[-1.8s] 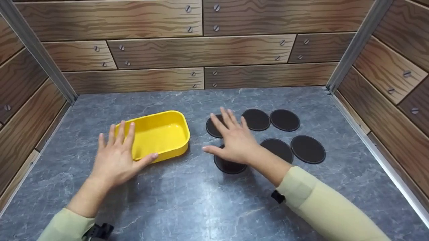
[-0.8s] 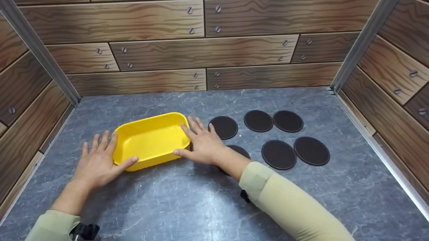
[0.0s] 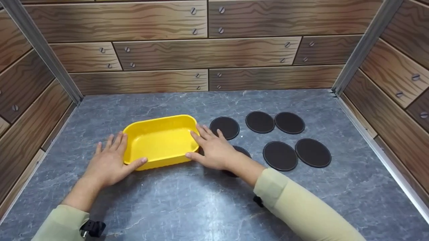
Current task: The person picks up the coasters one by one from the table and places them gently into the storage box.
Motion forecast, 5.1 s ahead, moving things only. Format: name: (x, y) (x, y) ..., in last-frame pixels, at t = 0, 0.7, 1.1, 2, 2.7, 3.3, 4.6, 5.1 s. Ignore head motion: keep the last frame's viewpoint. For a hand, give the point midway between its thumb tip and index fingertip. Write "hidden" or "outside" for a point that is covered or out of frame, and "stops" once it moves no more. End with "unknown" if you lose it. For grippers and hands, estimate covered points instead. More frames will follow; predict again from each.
yellow plastic storage box: (162, 142) (170, 150) (173, 153) (179, 159) stops
left hand: (144, 148) (153, 155) unknown

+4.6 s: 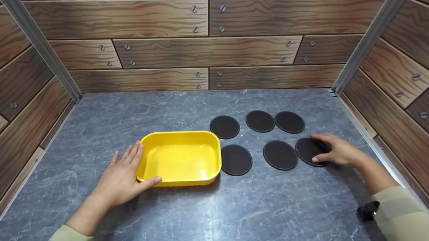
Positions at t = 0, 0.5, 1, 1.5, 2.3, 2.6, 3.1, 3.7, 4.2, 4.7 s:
round black coaster: (313, 152) (313, 152) (317, 152) (321, 152) (257, 130) (228, 135) (192, 141) (178, 152) (177, 157) (178, 158)
right hand: (314, 150) (313, 149) (316, 146) (322, 148) (267, 130) (238, 136) (204, 142) (188, 151) (188, 156) (189, 157)

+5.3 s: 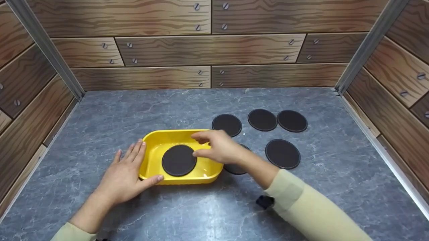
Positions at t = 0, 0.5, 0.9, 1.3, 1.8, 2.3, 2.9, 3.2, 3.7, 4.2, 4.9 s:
right hand: (200, 147) (246, 127) (277, 126) (291, 134) (292, 143) (290, 146) (288, 149) stops

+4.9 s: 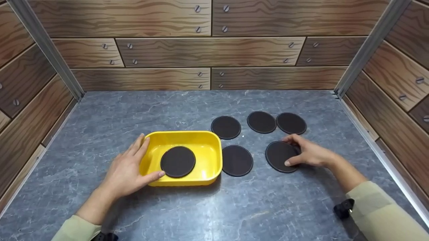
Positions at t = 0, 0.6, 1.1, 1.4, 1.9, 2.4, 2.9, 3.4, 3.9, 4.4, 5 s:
round black coaster: (283, 157) (284, 157) (281, 147) (260, 141) (216, 133) (184, 143) (179, 156) (174, 162) stops
right hand: (288, 154) (287, 149) (285, 137) (266, 129) (227, 127) (198, 139) (189, 152) (192, 154) (226, 124) (288, 107) (297, 117)

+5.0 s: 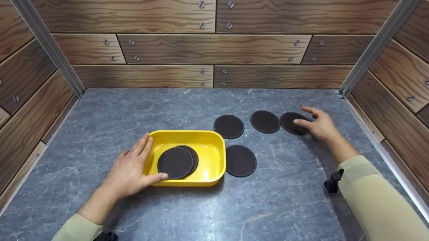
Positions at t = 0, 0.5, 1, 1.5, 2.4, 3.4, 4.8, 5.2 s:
round black coaster: (295, 123) (295, 123) (295, 123) (295, 123) (296, 128) (303, 132) (211, 129) (195, 139)
right hand: (301, 117) (301, 122) (301, 123) (299, 124) (299, 129) (308, 128) (224, 128) (207, 137)

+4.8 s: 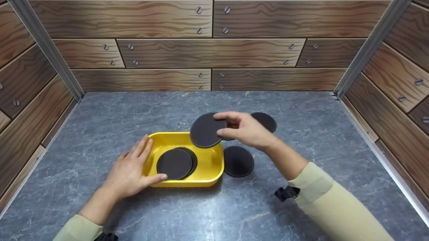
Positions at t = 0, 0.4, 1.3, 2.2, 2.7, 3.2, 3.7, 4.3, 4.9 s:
round black coaster: (208, 130) (193, 140) (183, 154) (179, 161) stops
right hand: (222, 129) (205, 138) (193, 153) (198, 148) (249, 109) (270, 111) (270, 117) (269, 120) (268, 123)

